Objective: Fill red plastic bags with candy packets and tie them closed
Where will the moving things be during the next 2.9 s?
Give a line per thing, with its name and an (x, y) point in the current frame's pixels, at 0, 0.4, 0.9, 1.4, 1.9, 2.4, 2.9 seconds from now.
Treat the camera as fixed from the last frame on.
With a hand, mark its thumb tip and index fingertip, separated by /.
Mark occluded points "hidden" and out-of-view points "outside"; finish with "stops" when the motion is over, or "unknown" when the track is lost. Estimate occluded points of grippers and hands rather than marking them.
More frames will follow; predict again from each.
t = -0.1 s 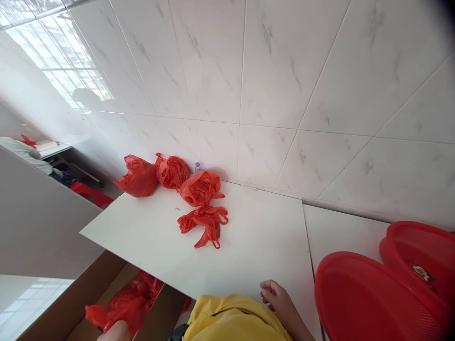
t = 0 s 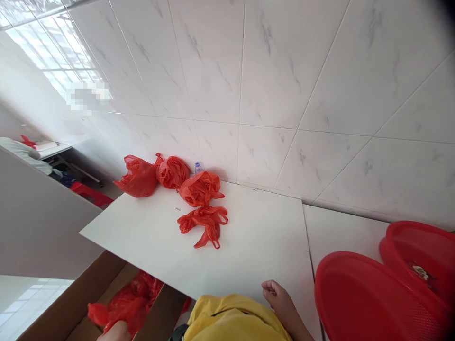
red plastic bag with loop handles: (210, 227) (210, 227) (210, 227) (210, 227) (203, 225) (191, 225) (232, 234)
right hand: (263, 291)/(261, 289) (263, 293)/(260, 291) (263, 293)/(259, 291) (265, 294)/(262, 292) (263, 294)/(261, 292) (263, 294)/(260, 292) (249, 272)/(250, 265)

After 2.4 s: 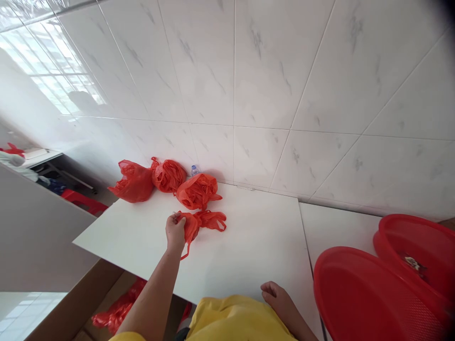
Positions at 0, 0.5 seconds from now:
red plastic bag with loop handles: (189, 228) (230, 235)
left hand: (185, 217)/(181, 215) (220, 218)/(220, 214)
right hand: (264, 293)/(261, 292) (249, 273)/(250, 265)

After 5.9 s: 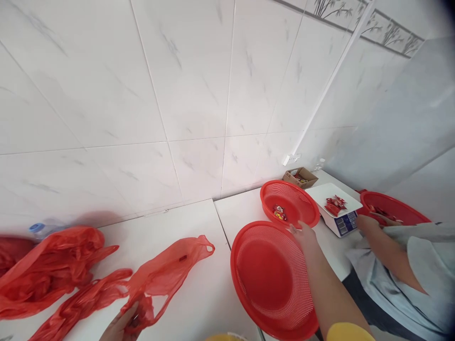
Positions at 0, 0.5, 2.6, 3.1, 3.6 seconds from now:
red plastic bag with loop handles: (167, 273) (164, 280) (167, 285) stops
red plastic basket: (274, 279) (274, 279) (278, 234) (269, 205) (269, 205)
red plastic basket: (289, 205) hidden (211, 223) (211, 223) (232, 240)
yellow candy packet: (279, 215) hidden (223, 235) (223, 235) (245, 253)
small orange candy packet: hidden hidden (213, 232) (213, 232) (232, 247)
red and white candy packet: hidden hidden (208, 227) (208, 227) (226, 241)
left hand: (141, 302)/(143, 296) (136, 317)/(136, 310) (143, 317)/(144, 310) unknown

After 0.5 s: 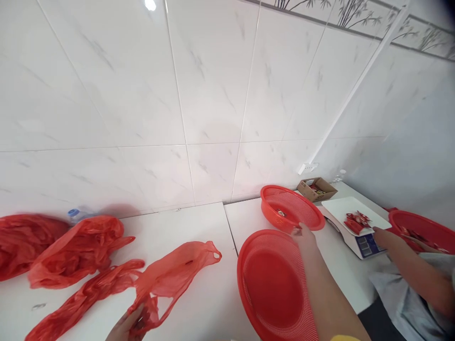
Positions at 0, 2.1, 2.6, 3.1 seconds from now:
red plastic basket: (276, 287) (289, 244) (281, 212) (281, 212)
red plastic basket: hidden (221, 224) (221, 224) (240, 244)
yellow candy packet: hidden (232, 238) (232, 238) (253, 259)
small orange candy packet: hidden (222, 233) (222, 233) (240, 252)
red and white candy packet: hidden (218, 228) (218, 228) (234, 245)

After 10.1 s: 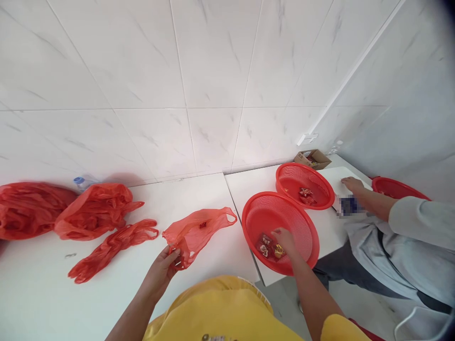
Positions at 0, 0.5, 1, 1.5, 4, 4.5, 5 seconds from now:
small orange candy packet: hidden (259, 233) (239, 215) (247, 218) hidden hidden (246, 230)
left hand: (182, 249)/(180, 250) (180, 252)/(177, 254) (177, 253)/(175, 255) (177, 252)/(175, 254) (175, 253)/(173, 253) (170, 242)/(167, 241) (165, 240)/(168, 241)
right hand: (272, 233)/(274, 233) (259, 229)/(257, 224) (239, 220)/(242, 207) (247, 220)/(247, 210) (259, 254)/(256, 252) unknown

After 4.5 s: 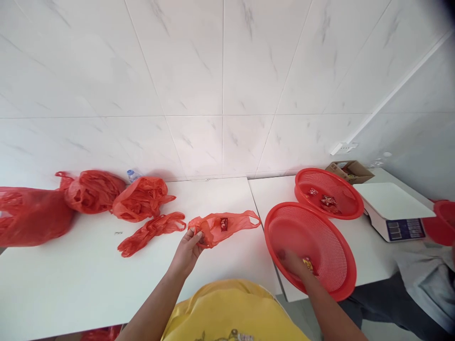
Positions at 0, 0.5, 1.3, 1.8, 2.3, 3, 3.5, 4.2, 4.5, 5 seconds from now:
red plastic bag with loop handles: (219, 227) (220, 228) (218, 230) (218, 232) (218, 232) (211, 233) (207, 231) (208, 241) (213, 240) (212, 268)
yellow candy packet: (308, 264) (308, 264) (308, 264) (292, 253) (277, 242) (231, 233) (197, 226) hidden hidden hidden
left hand: (203, 233)/(200, 232) (199, 230)/(200, 232) (198, 233)/(201, 230) (198, 233)/(201, 228) (198, 234)/(201, 229) (191, 237)/(195, 231) (188, 235)/(190, 229) (185, 231)/(187, 222) (194, 235)/(197, 237) (213, 239)/(215, 235)

